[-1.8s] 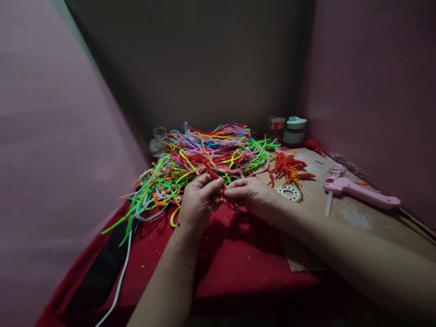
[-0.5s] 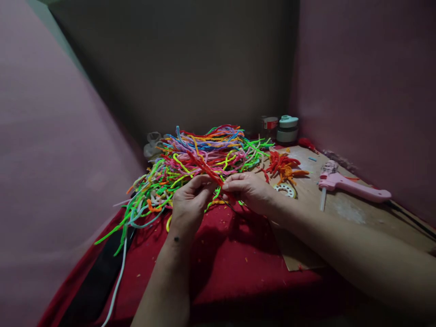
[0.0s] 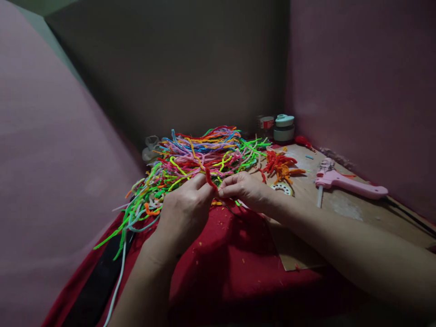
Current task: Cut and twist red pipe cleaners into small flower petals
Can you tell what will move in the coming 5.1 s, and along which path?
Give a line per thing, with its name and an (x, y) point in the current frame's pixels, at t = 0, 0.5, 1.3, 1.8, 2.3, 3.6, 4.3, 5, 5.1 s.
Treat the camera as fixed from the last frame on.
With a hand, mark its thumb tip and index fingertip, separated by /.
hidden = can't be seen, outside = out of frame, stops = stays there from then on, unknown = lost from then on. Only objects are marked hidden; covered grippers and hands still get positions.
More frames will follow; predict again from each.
red pipe cleaner: (213, 184) (208, 198) (216, 182) (209, 179) (211, 179) (215, 192) (217, 199) (216, 195) (216, 195)
left hand: (212, 195)/(214, 198) (214, 193)/(209, 202) (213, 191)/(213, 196) (213, 186)/(213, 196) (212, 187)/(213, 189) (214, 197)/(211, 206) (216, 196)/(213, 205) (213, 191)/(213, 197) (214, 191)/(214, 195)
right hand: (221, 197)/(223, 199) (220, 194)/(220, 201) (219, 193)/(222, 195) (216, 192)/(215, 195) (214, 192)/(221, 197) (218, 192)/(220, 195) (219, 204)/(222, 209) (211, 202)/(215, 210) (213, 202)/(216, 209)

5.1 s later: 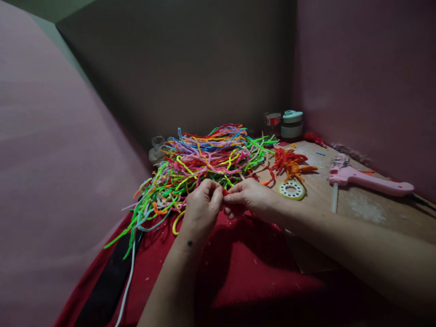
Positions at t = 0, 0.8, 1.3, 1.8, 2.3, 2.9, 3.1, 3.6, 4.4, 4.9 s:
red pipe cleaner: (225, 193) (223, 199) (224, 194) (224, 203) (227, 206) (231, 175) stops
left hand: (222, 189)/(222, 194) (224, 192)/(223, 198) (224, 187)/(219, 193) (222, 186)/(218, 192) (223, 186)/(219, 192) (236, 192)/(237, 196) (238, 192)/(239, 189) (238, 190)/(234, 197) (236, 189)/(232, 199) (228, 190)/(231, 183)
right hand: (222, 200)/(225, 208) (225, 204)/(229, 211) (222, 201)/(230, 209) (220, 197)/(227, 209) (220, 202)/(223, 206) (226, 183)/(229, 187) (229, 184)/(233, 184) (230, 183)/(230, 182) (229, 179)/(235, 184) (232, 174)/(241, 177)

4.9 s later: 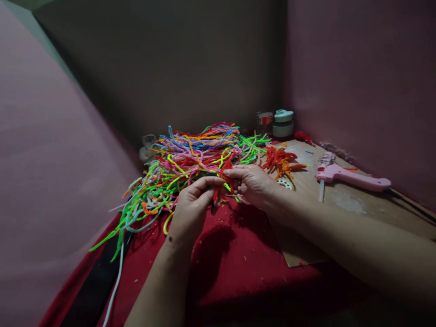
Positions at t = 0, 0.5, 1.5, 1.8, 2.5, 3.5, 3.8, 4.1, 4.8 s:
red pipe cleaner: (224, 173) (224, 174) (220, 178) (221, 177) (219, 176) (220, 178) (220, 177) (221, 179) (223, 185)
left hand: (218, 188)/(221, 181) (224, 190)/(221, 181) (219, 189)/(219, 188) (220, 191)/(223, 191) (225, 188)/(221, 194) (223, 187)/(218, 190) (224, 187)/(218, 184) (228, 195)/(222, 183) (224, 201)/(222, 199)
right hand: (223, 173)/(231, 175) (223, 174)/(232, 174) (222, 181)/(225, 182) (222, 182)/(227, 183) (221, 185)/(227, 188) (220, 190)/(223, 189) (219, 187)/(222, 187) (219, 185)/(221, 184) (221, 182)/(225, 183)

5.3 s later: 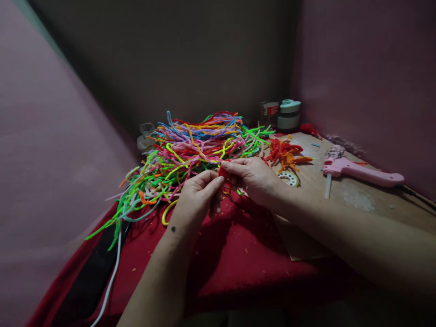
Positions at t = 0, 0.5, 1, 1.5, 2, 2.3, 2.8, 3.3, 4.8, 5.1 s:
red pipe cleaner: (223, 174) (223, 171) (224, 171) (216, 169) (216, 167) (217, 168) (218, 167) (219, 166) (225, 173) (222, 174)
left hand: (227, 178)/(222, 189) (225, 182)/(223, 183) (227, 183)/(222, 182) (220, 179)/(216, 181) (220, 182)/(217, 181) (220, 180)/(216, 181) (218, 179)/(214, 177) (220, 175)/(218, 174) (228, 184)/(225, 183) (228, 183)/(224, 190)
right hand: (221, 165)/(227, 176) (222, 180)/(222, 176) (225, 183)/(224, 177) (219, 178)/(222, 177) (219, 169)/(222, 167) (221, 169)/(220, 171) (218, 173)/(218, 177) (219, 170)/(222, 170) (224, 170)/(225, 169) (221, 167)/(222, 168)

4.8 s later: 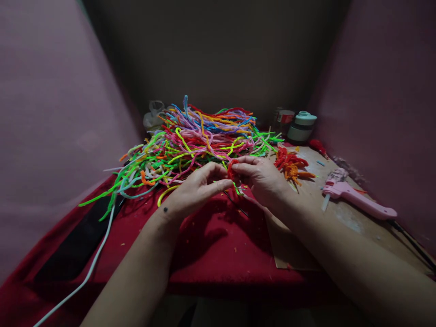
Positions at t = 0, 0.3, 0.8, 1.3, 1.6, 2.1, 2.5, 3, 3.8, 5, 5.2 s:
red pipe cleaner: (232, 172) (229, 172) (231, 183) (233, 175) (228, 166) (231, 167) (230, 166) (228, 162) (222, 173) (229, 167) (231, 167)
left hand: (233, 183)/(230, 182) (233, 182)/(227, 188) (234, 192)/(222, 196) (233, 182)/(231, 187) (232, 175)/(227, 179) (228, 178)/(230, 179) (229, 172)/(227, 179) (230, 172)/(222, 174) (228, 174)/(227, 175) (232, 180)/(224, 187) (226, 179)/(223, 187)
right hand: (232, 169)/(233, 168) (231, 166)/(231, 167) (228, 168)/(235, 172) (231, 162)/(236, 169) (232, 162)/(233, 171) (232, 176)/(234, 177) (230, 177)/(233, 176) (224, 169)/(223, 177) (219, 186)/(224, 192) (224, 173)/(228, 179) (224, 173)/(233, 182)

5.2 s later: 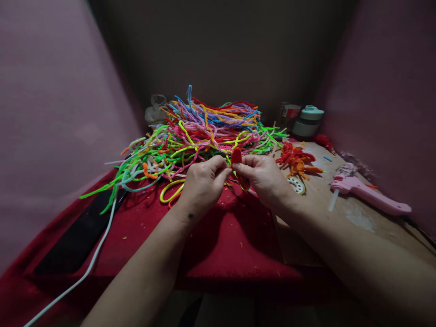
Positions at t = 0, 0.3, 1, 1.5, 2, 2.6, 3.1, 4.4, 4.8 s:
red pipe cleaner: (236, 159) (237, 157) (241, 157) (237, 158) (233, 159) (233, 159) (230, 164) (227, 167) (231, 173)
left hand: (232, 171)/(228, 180) (228, 164)/(227, 170) (243, 175)/(242, 177) (223, 166)/(225, 164) (227, 169)/(225, 171) (230, 166)/(229, 168) (229, 174)/(225, 171) (232, 172)/(232, 173) (230, 166)/(230, 171)
right hand: (230, 165)/(238, 174) (231, 162)/(238, 170) (233, 163)/(234, 165) (231, 165)/(233, 167) (228, 169)/(230, 170) (230, 172)/(230, 171) (227, 179)/(231, 181) (225, 182)/(226, 185) (226, 184)/(231, 187)

